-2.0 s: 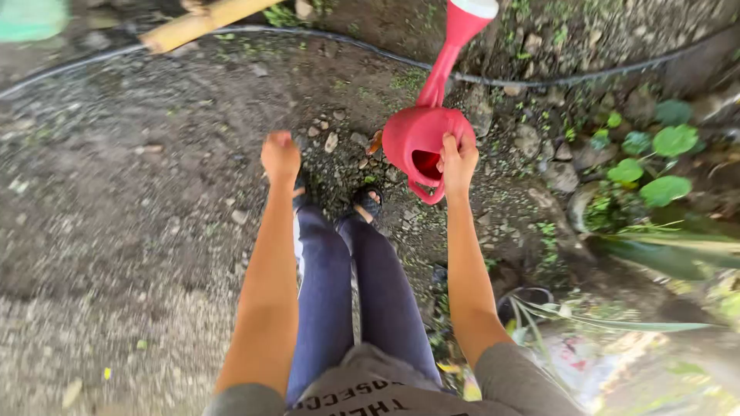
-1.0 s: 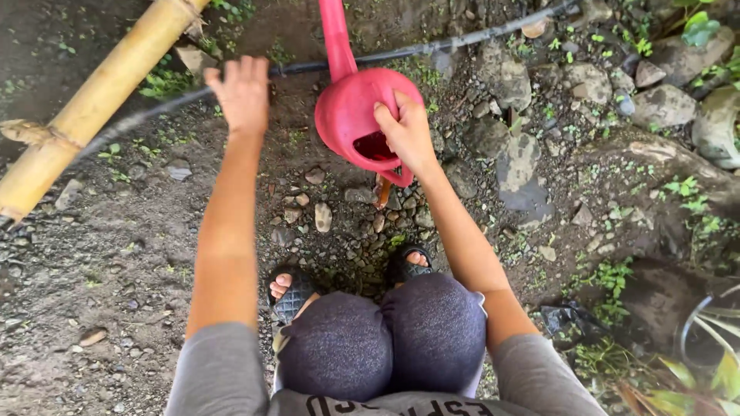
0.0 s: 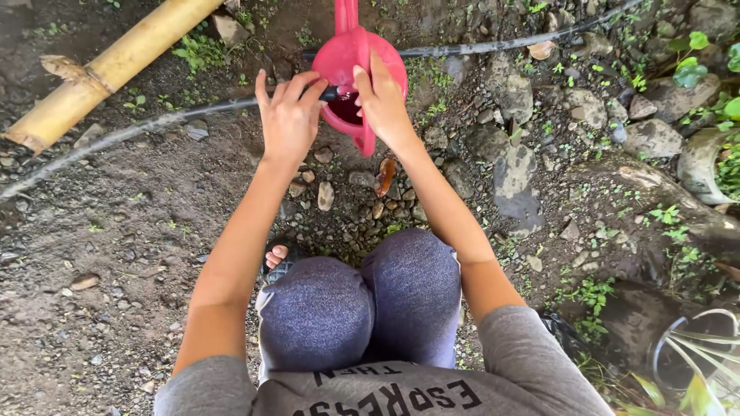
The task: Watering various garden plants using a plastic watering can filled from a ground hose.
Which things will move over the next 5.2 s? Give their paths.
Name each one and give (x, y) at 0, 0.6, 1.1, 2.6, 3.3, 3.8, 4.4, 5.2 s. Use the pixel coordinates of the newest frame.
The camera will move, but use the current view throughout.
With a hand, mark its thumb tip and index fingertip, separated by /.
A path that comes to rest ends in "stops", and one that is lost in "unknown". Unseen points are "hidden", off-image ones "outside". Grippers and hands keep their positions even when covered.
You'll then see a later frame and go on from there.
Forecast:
pink plastic watering can: (353, 69) (352, 72) (358, 79) (361, 85) (356, 84) (356, 81) (358, 95) (357, 96)
black garden hose: (145, 126) (159, 142) (142, 149) (124, 162) (113, 157) (120, 153) (121, 167) (122, 167)
left hand: (316, 99)/(321, 79) (326, 119)/(324, 99) (328, 122)/(324, 99) (332, 120)/(328, 106) (329, 120)/(323, 104) (328, 119)/(324, 106) (330, 131)/(325, 119) (329, 132)/(323, 119)
right hand: (359, 72)/(366, 46) (356, 81)/(370, 44) (361, 131)/(372, 75) (361, 133)/(371, 97) (356, 124)/(368, 71) (362, 120)/(373, 68) (355, 144)/(367, 110) (357, 147)/(366, 85)

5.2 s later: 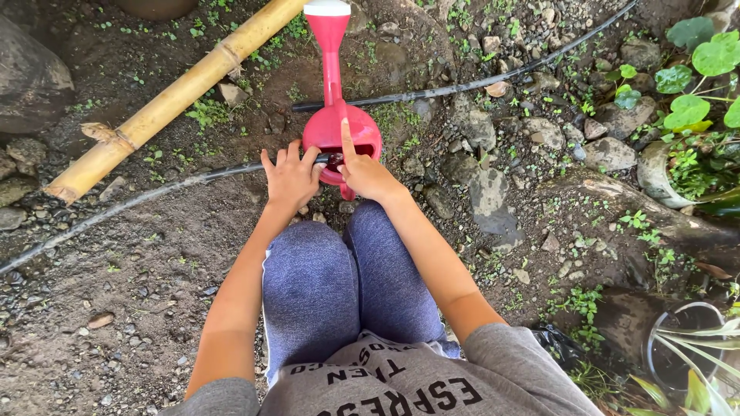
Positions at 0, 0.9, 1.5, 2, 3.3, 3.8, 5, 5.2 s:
right hand: (342, 171)/(345, 122) (341, 173)/(346, 122) (342, 174)/(347, 122) (342, 172)/(347, 122) (343, 168)/(344, 141) stops

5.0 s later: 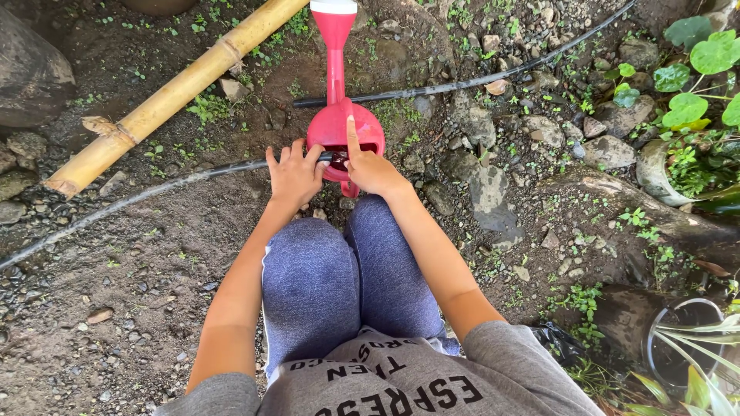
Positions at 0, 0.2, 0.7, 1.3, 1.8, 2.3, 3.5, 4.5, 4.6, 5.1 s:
right hand: (347, 164)/(349, 136) (347, 164)/(349, 134) (349, 164)/(350, 131) (348, 164)/(349, 138) (349, 163)/(350, 134) (348, 163)/(350, 126) (351, 154)/(362, 120) (352, 148)/(357, 126) stops

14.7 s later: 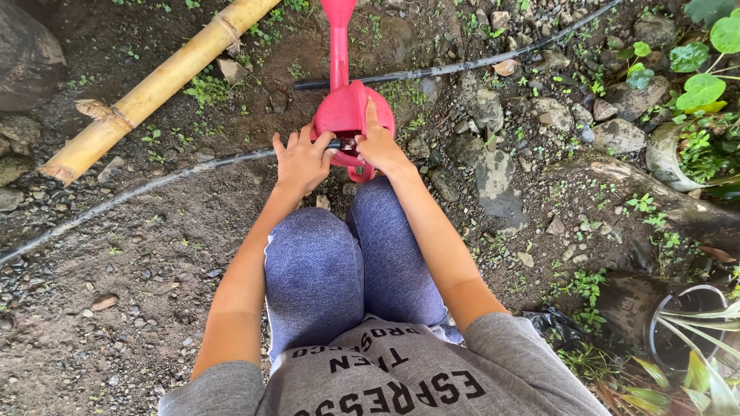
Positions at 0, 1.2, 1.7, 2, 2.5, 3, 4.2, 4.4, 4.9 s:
pink plastic watering can: (351, 113) (352, 113) (352, 114) (352, 115) (352, 112) (371, 127) (385, 140) stops
black garden hose: (160, 180) (161, 180) (161, 182) (161, 182) (159, 175) (185, 187) (202, 191) stops
left hand: (332, 151)/(331, 139) (334, 150)/(332, 140) (332, 151)/(332, 140) (333, 151)/(332, 141) (330, 145)/(329, 128) (346, 166)/(343, 151) (356, 170)/(352, 156) stops
right hand: (360, 136)/(373, 104) (360, 137)/(372, 104) (360, 138)/(372, 107) (359, 137)/(372, 105) (365, 104)/(360, 118) (380, 121)/(375, 133) (397, 148)/(399, 139) (398, 149)/(402, 141) (401, 151)/(404, 142)

